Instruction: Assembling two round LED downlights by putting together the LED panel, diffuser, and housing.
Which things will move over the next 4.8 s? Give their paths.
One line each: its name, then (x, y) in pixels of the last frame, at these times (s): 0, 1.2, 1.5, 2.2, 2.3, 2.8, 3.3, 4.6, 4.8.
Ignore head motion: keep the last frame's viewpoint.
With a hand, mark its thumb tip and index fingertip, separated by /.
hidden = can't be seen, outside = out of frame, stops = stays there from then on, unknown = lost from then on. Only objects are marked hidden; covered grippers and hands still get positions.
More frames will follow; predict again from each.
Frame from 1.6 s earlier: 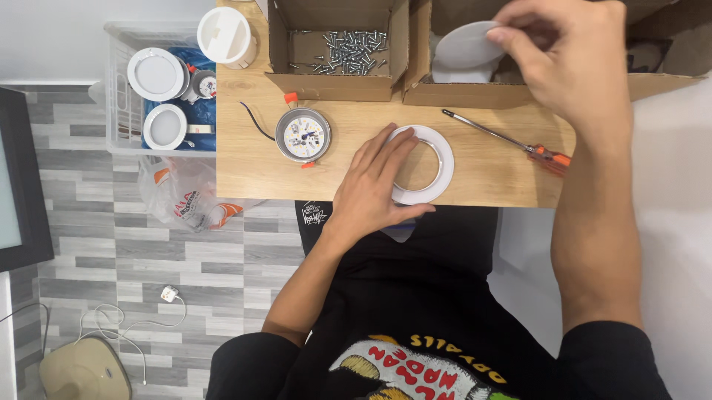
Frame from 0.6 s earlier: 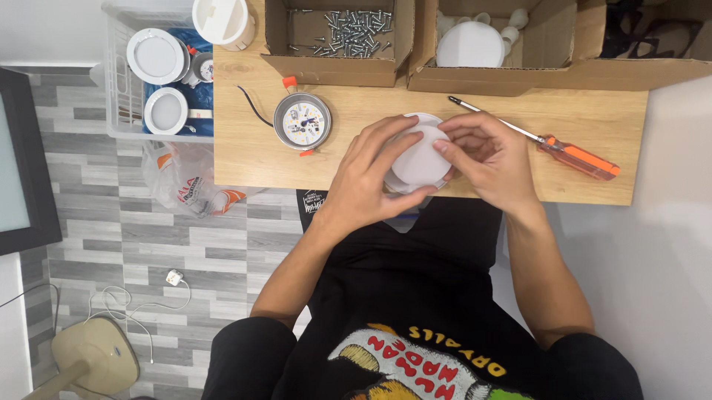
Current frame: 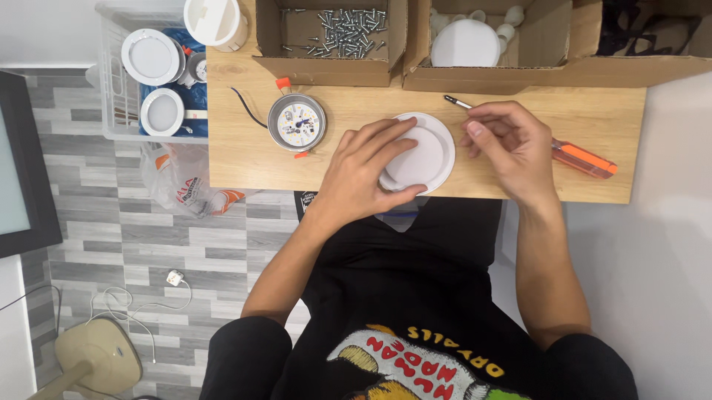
grey LED housing with orange clips: (296, 122) (296, 122) (296, 122) (292, 123) (291, 126) (385, 207) (428, 168) (416, 150) (416, 150)
left hand: (426, 192)/(419, 149) (428, 186)/(424, 161) (431, 192)/(422, 164) (307, 151)/(302, 157) (308, 157)/(301, 161) (362, 238)/(346, 217) (398, 185)/(397, 149) (398, 163)/(399, 134) (397, 163)/(398, 134)
right hand: (473, 131)/(473, 117) (474, 137)/(473, 122) (475, 138)/(474, 122) (474, 137)/(475, 128) (473, 137)/(475, 127) (431, 215)/(442, 153) (436, 196)/(450, 156) (435, 159)/(436, 132) (435, 160)/(435, 130)

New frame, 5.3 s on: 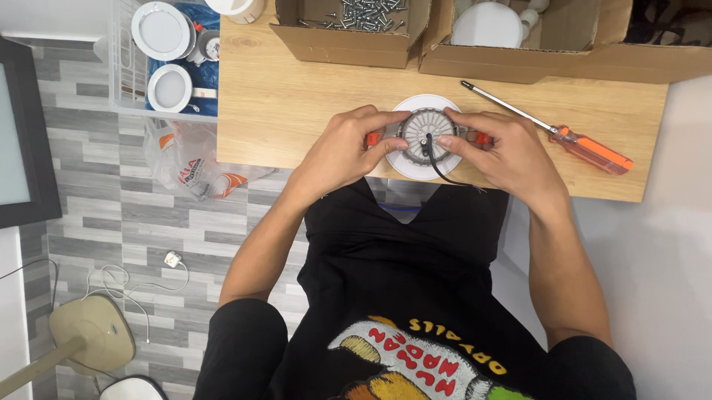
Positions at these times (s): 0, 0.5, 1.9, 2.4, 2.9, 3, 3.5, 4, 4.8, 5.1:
white plastic trim ring: (424, 138) (424, 138) (439, 141) (464, 148) (495, 176) (494, 175) (496, 175) (502, 182) (488, 184) (489, 184)
grey LED housing with orange clips: (427, 136) (427, 136) (431, 137) (439, 144) (451, 171) (450, 172) (453, 176) (458, 182) (451, 186) (451, 185)
left hand: (407, 148)/(410, 120) (408, 149)/(411, 121) (411, 176)/(444, 117) (432, 191)/(452, 124) (453, 219)/(467, 140) (455, 219)/(472, 146) (457, 217)/(476, 148) (462, 224)/(480, 155) (446, 217)/(468, 160) (450, 219)/(467, 154)
right hand: (445, 146)/(446, 117) (444, 146)/(446, 118) (442, 148)/(455, 109) (489, 187)/(518, 99) (452, 241)/(491, 120) (450, 241)/(490, 120) (448, 240)/(484, 121) (460, 249)/(488, 124) (453, 248)/(468, 127) (460, 252)/(467, 122)

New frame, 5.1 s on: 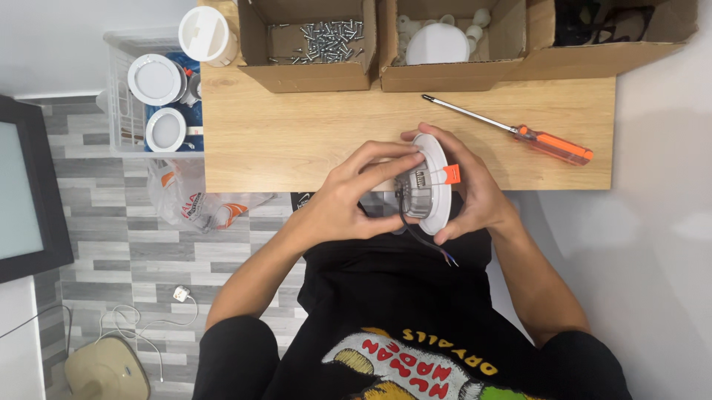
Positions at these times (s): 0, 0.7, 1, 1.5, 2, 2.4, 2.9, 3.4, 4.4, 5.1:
white plastic trim ring: (434, 184) (433, 186) (432, 189) (407, 174) (382, 147) (380, 145) (408, 147) (415, 147) (388, 164) (390, 163)
frosted white diffuser disc: hidden hidden hidden (408, 174) (381, 147) (379, 145) (409, 148) (412, 149) (384, 164) (387, 163)
grey LED housing with orange clips: (415, 190) (413, 196) (411, 196) (377, 179) hidden hidden hidden hidden hidden hidden
left hand: (419, 223)/(423, 161) (420, 219)/(423, 174) (423, 226)/(421, 170) (390, 219)/(391, 143) (336, 158)/(382, 140) (342, 149)/(392, 139) (372, 185)/(383, 137) (376, 193)/(388, 138) (358, 149)/(390, 143) (344, 142)/(382, 133)
right hand: (434, 253)/(426, 131) (428, 258)/(422, 135) (439, 261)/(418, 135) (470, 242)/(432, 118) (479, 182)/(429, 121) (475, 178)/(424, 141) (475, 171)/(427, 140) (492, 165)/(432, 153) (493, 172)/(420, 140) (489, 173)/(423, 142)

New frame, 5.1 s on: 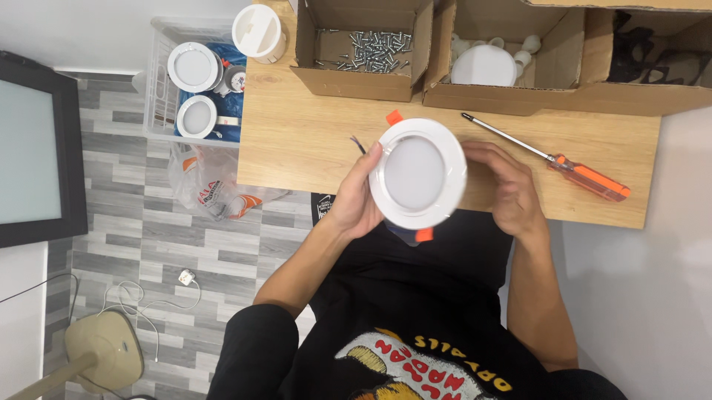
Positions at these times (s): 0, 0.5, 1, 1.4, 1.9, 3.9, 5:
white plastic trim ring: (417, 173) (443, 162) (367, 148) (168, 119) (180, 103) (183, 115) (183, 115)
frosted white diffuser disc: (414, 173) (443, 162) (366, 149) (167, 120) (180, 103) (183, 115) (183, 115)
left hand: (379, 149)/(417, 143) (413, 184)/(421, 137) (343, 173)/(336, 127) (143, 144)/(160, 117) (173, 106)/(174, 103) unknown
right hand: (527, 196)/(458, 158) (517, 193)/(462, 157) (493, 195)/(455, 165) (479, 190)/(449, 164) (455, 184)/(436, 158) (458, 182)/(447, 164) (469, 181)/(449, 166)

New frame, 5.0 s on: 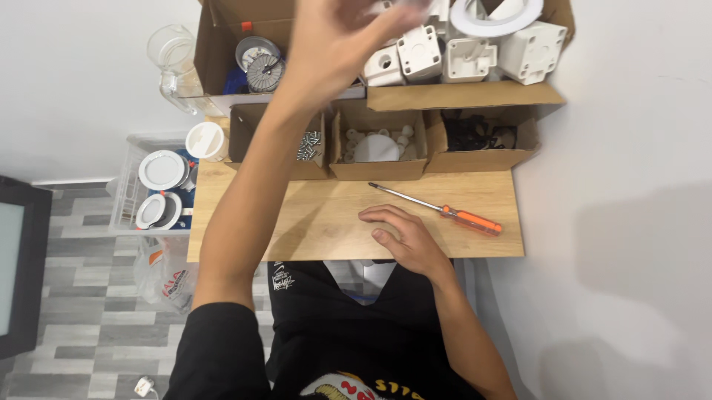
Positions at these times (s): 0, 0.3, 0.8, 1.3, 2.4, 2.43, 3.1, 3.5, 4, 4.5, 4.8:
white plastic trim ring: hidden (301, 191) (314, 223) (337, 220) (344, 217) (344, 217) (345, 217) (341, 217) (336, 215) (345, 215) (346, 215)
frosted white diffuser disc: (376, 150) (376, 150) (376, 150) (376, 150) (381, 147) (381, 147) (378, 143) (401, 154) (353, 206) (348, 212) (347, 213)
left hand: (404, 42)/outside (267, 205)/(271, 184) (294, 231)/(292, 211) (322, 228)/(319, 213) (346, 257)/(324, 221) (346, 257)/(324, 221) (346, 255)/(325, 222) (339, 242)/(318, 219) (354, 233)/(336, 208) (351, 236)/(338, 216) (350, 239)/(338, 217)
right hand: (375, 235)/(362, 225) (374, 236)/(362, 224) (370, 235)/(361, 224) (372, 198)/(371, 184) (383, 172)/(392, 142) (384, 172)/(394, 143) (381, 140)/(382, 135) (411, 159)/(425, 152) (368, 208)/(380, 192) (368, 214)/(364, 204) (367, 217)/(362, 207)

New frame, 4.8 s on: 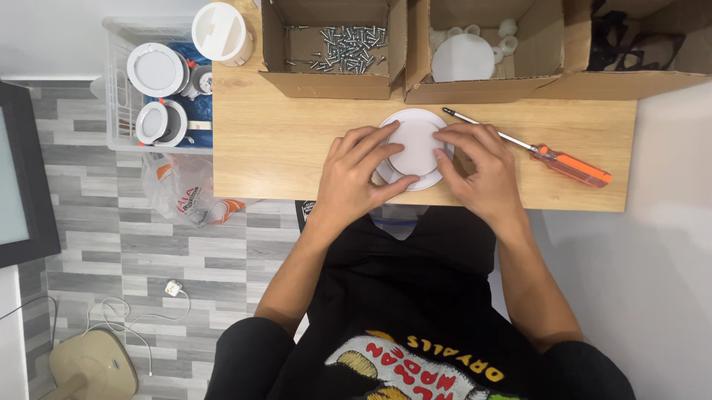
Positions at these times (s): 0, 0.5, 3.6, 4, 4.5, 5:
white plastic trim ring: (414, 150) (413, 147) (419, 166) stops
frosted white diffuser disc: (414, 147) (413, 148) (421, 169) (421, 169) hidden hidden
grey LED housing with orange clips: hidden hidden hidden (444, 101) (445, 168) (436, 153)
left hand: (416, 180)/(404, 153) (415, 181)/(404, 154) outside (422, 170)/(488, 83) (435, 216)/(477, 153) (428, 194)/(434, 131)
right hand: (439, 154)/(435, 140) (435, 157)/(433, 143) (436, 171)/(444, 143) (499, 161)/(489, 143) (480, 164)/(480, 141) (472, 158)/(470, 127)

